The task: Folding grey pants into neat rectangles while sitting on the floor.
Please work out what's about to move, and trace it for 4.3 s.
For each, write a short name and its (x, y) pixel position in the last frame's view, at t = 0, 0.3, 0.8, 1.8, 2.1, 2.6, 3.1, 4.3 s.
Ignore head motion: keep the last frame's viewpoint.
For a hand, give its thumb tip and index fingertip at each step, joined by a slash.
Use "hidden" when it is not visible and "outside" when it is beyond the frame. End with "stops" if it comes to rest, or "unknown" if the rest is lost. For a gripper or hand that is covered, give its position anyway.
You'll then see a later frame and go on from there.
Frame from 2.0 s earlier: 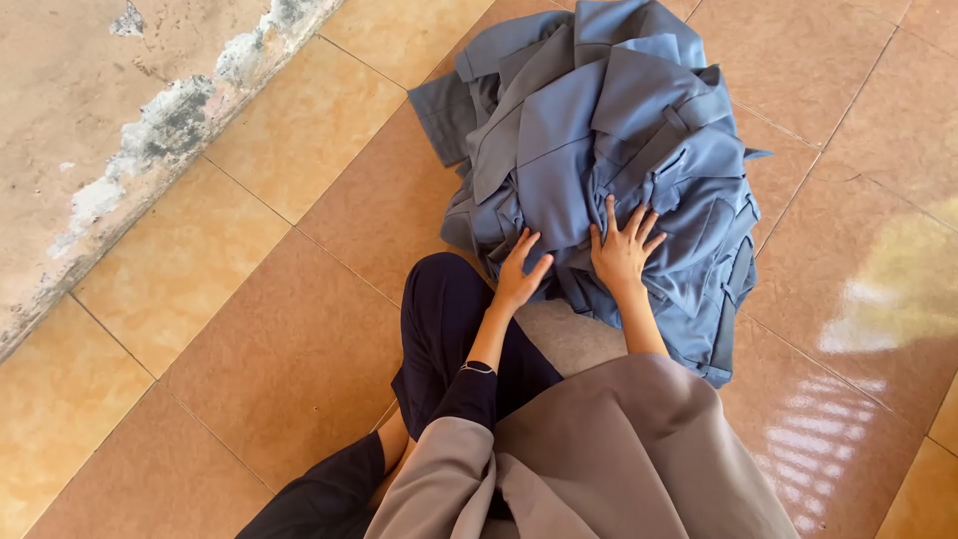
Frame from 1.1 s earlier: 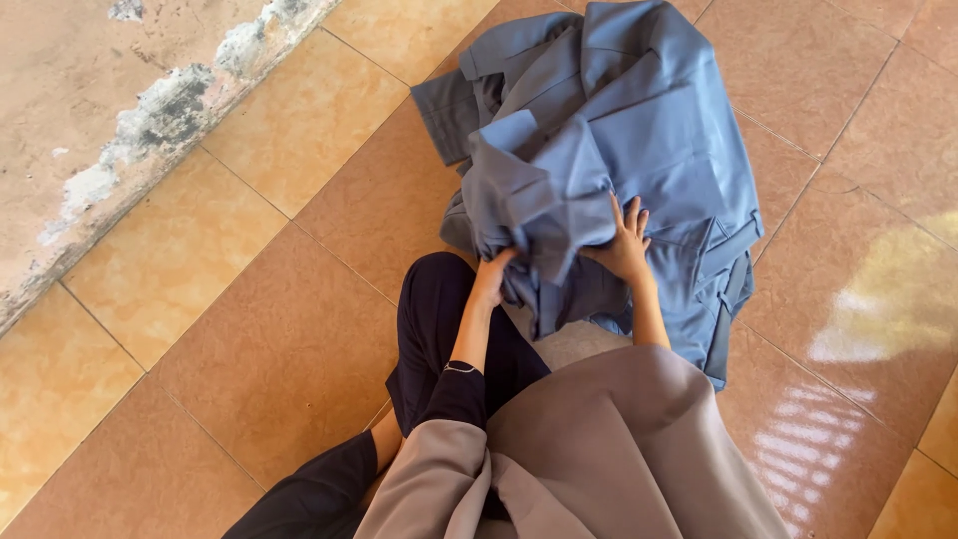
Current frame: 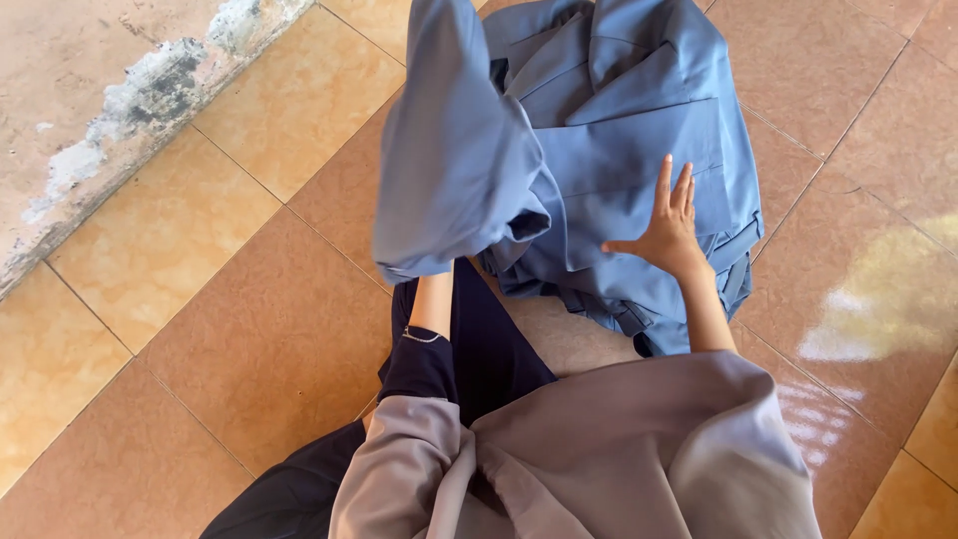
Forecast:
grey pants: (454, 165) (532, 182) (570, 202) (226, 325) (245, 347) (249, 343) (244, 346) (146, 396)
left hand: (568, 264)/(517, 187) (478, 279)/(435, 207) (430, 298)/(390, 227) (275, 385)/(188, 358) (335, 387)/(269, 372) (313, 401)/(260, 377) (264, 402)/(251, 402) (143, 440)/(116, 422)
right hand: (596, 255)/(664, 155) (592, 224)/(594, 181) (575, 231)/(579, 190) (303, 269)/(277, 235) (297, 374)/(282, 345) (315, 349)/(302, 339) (326, 302)/(317, 263) (193, 396)/(180, 397)

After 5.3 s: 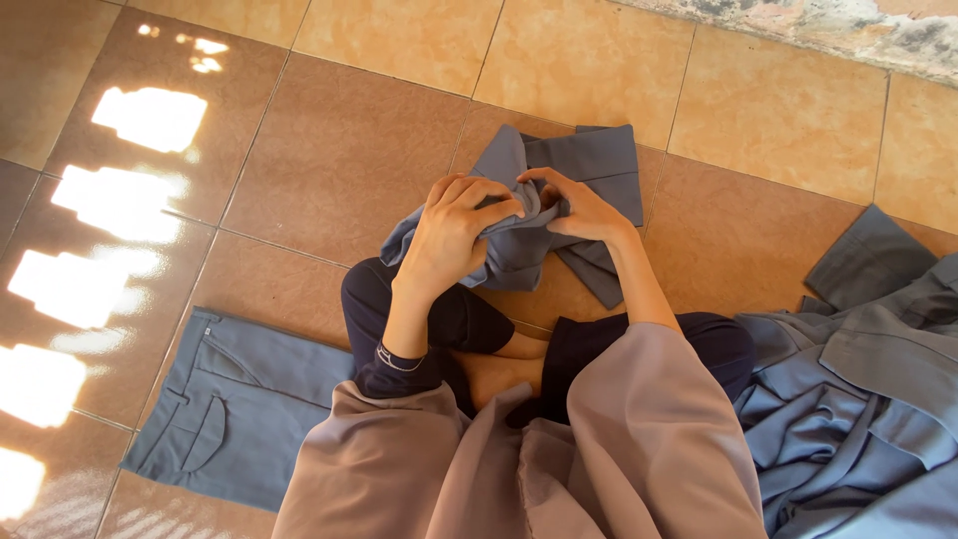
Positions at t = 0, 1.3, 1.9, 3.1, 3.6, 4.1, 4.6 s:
grey pants: (531, 207) (585, 164) (571, 205) (568, 198) (501, 194) (482, 182) (507, 210)
left hand: (471, 226)/(516, 212) (392, 191)/(407, 168) (506, 261)/(502, 250) (484, 225)/(484, 221) (453, 160)/(450, 168) (392, 143)/(387, 156) (378, 156)/(378, 144)
right hand: (552, 225)/(523, 183) (772, 204)/(773, 187) (601, 258)/(605, 255) (580, 270)/(590, 260) (597, 272)/(618, 246) (640, 268)/(641, 263) (684, 266)/(693, 260)

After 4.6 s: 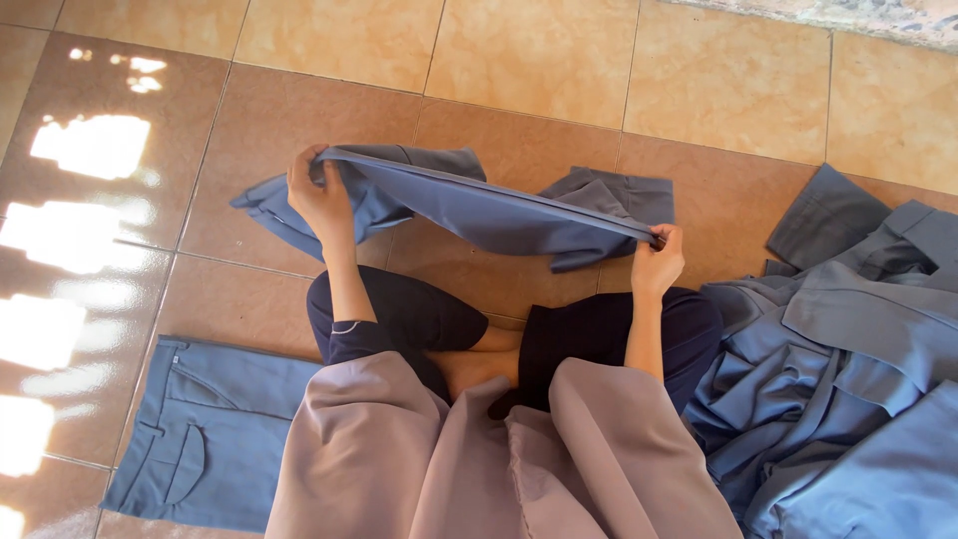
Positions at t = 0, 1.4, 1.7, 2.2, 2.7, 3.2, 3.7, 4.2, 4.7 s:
grey pants: (464, 202) (485, 187) (485, 188) (426, 182) (424, 169) (426, 188) stops
left hand: (324, 160)/(322, 148) (436, 265)/(434, 229) (431, 249)/(426, 237) (381, 235)/(368, 209) (409, 217)/(407, 211) (408, 241)/(411, 231) (409, 240)/(408, 230) (416, 243)/(411, 229) (399, 224)/(398, 212)
right hand: (648, 240)/(655, 233) (605, 266)/(601, 250) (615, 270)/(619, 250) (593, 256)/(585, 229) (622, 229)/(620, 218) (573, 286)/(578, 278) (569, 278)/(582, 258) (588, 246)/(597, 220) (590, 248)/(594, 253)

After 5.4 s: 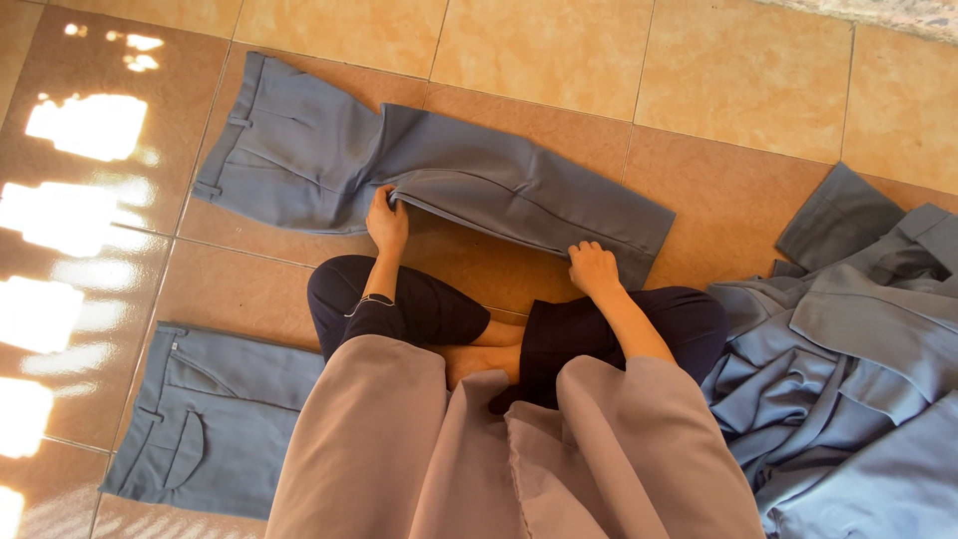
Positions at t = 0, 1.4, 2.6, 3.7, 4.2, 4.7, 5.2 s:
grey pants: (434, 172) (473, 164) (466, 158) (467, 158) (467, 162) (489, 170) (456, 165)
left hand: (397, 201)/(394, 190) (427, 226)/(424, 196) (441, 212)/(437, 209) (449, 226)/(444, 221) (445, 233)/(443, 227) (464, 245)/(465, 237) (469, 214)/(469, 208)
right hand: (576, 265)/(576, 258) (660, 248)/(670, 236) (680, 225)/(696, 226) (695, 225)/(706, 230) (687, 221)/(695, 235) (722, 218)/(732, 225) (598, 205)/(600, 195)

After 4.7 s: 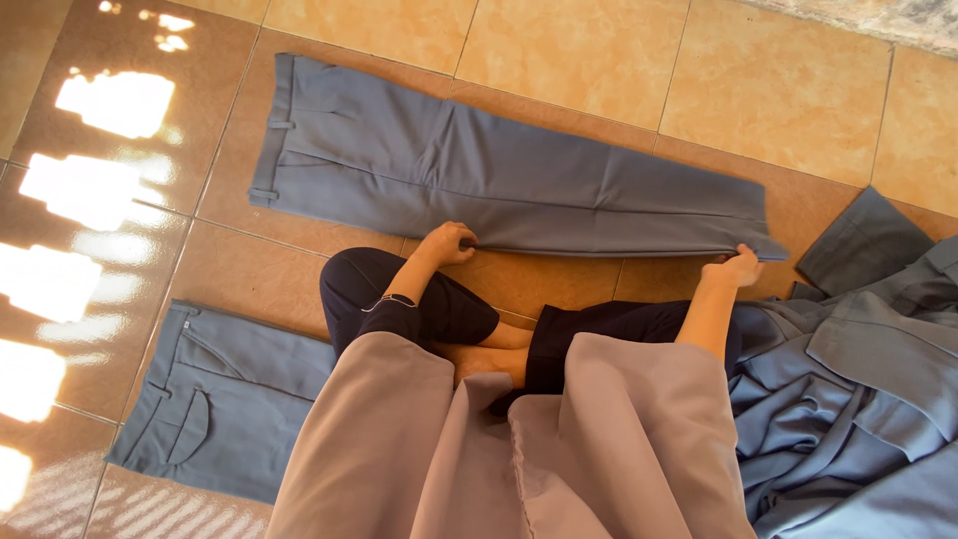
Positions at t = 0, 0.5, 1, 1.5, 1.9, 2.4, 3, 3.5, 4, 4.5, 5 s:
grey pants: (506, 177) (473, 171) (456, 169) (441, 166) (437, 171) (472, 176) (574, 204) (548, 194) (537, 193) (528, 192) (508, 187)
left hand: (475, 251)/(476, 243) (482, 221)/(483, 215) (551, 231)/(543, 220) (470, 209)/(484, 205) (445, 221)/(435, 205) (473, 233)/(464, 215) (482, 245)/(464, 202) (482, 232)/(468, 204) (584, 223)/(576, 227) (517, 212)/(511, 211) (441, 202)/(388, 180)
right hand: (742, 242)/(752, 250) (615, 220)/(618, 211) (559, 245)/(558, 239) (582, 235)/(603, 215) (569, 242)/(575, 230) (633, 230)/(642, 215) (730, 222)/(749, 218) (603, 221)/(607, 226) (569, 240)/(573, 236) (599, 232)/(649, 207) (596, 250)/(613, 199)

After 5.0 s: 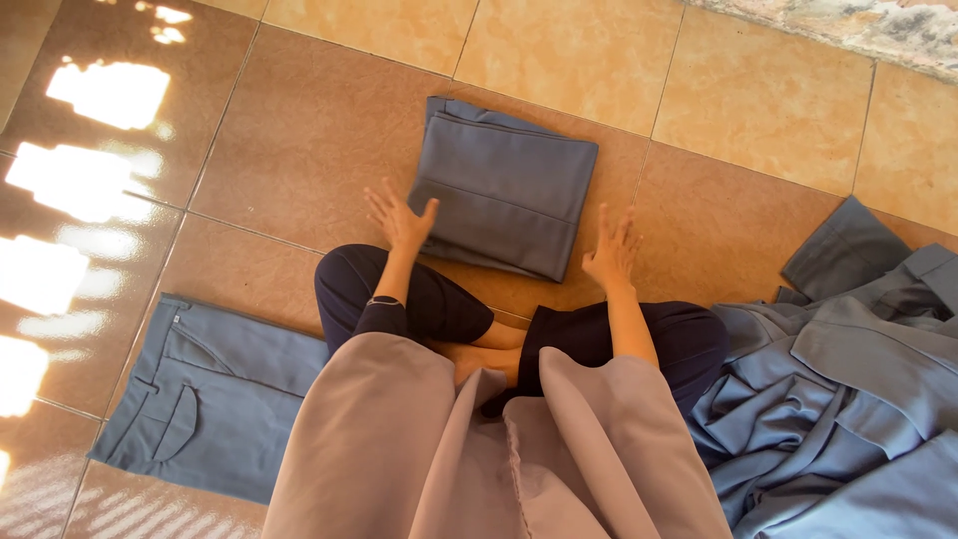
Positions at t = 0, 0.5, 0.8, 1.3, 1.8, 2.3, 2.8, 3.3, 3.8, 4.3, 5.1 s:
grey pants: (501, 189) (503, 185) (516, 199) (516, 199) (530, 198) (530, 198) (530, 198) (531, 194) (529, 196) (529, 199) (599, 166)
left hand: (435, 202)/(383, 178) (468, 239)/(475, 223) (430, 205)/(414, 187) (486, 265)/(458, 244) (484, 231)/(458, 219) (485, 239)/(473, 221) (492, 241)/(473, 234) (486, 212)/(472, 214) (483, 224)/(466, 229) (512, 262)/(492, 210) (605, 265)/(602, 248)
right hand: (587, 252)/(604, 202) (555, 262)/(555, 251) (546, 245)/(553, 241) (561, 262)/(585, 251) (564, 260)/(591, 248) (560, 259)/(587, 245) (563, 249)/(583, 243) (574, 232)/(584, 216) (578, 237)/(586, 235) (567, 254)/(603, 239) (507, 213)/(510, 176)

